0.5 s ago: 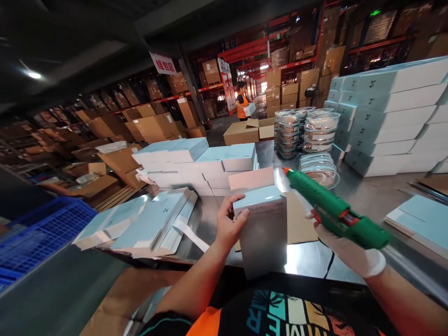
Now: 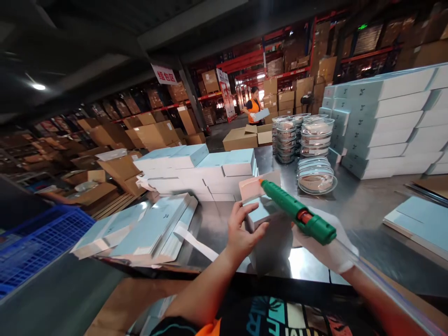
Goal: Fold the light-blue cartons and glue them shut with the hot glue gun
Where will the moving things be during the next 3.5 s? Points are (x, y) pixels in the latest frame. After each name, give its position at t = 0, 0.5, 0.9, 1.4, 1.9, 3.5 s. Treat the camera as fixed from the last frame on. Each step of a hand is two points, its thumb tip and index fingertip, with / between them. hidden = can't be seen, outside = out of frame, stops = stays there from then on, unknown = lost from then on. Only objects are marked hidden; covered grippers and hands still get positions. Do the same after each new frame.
light-blue carton: (267, 229) (271, 237) (276, 231) (272, 232) (273, 231) (262, 213)
plastic-wrapped round dish: (316, 181) (316, 181) (316, 181) (316, 181) (316, 181) (317, 172)
left hand: (265, 221)/(258, 205) (250, 214)/(249, 202) (263, 224)/(257, 211) (263, 235)/(267, 221) (262, 234)/(269, 220) (246, 238)/(231, 216)

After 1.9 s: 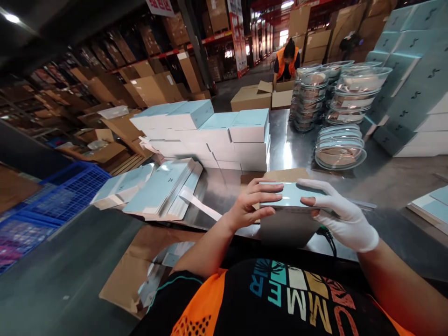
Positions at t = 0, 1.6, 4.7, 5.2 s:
light-blue carton: (287, 211) (272, 187) (281, 209) (282, 211)
green hot glue gun: (323, 230) (323, 230) (331, 200) (329, 198)
plastic-wrapped round dish: (339, 155) (352, 144) hidden hidden
left hand: (274, 213)/(284, 199) (253, 210)/(237, 186) (268, 199)/(262, 187) (270, 208)/(267, 195)
right hand: (310, 209)/(299, 202) (347, 150)/(381, 128) (336, 191)/(326, 205) (294, 189)/(292, 185)

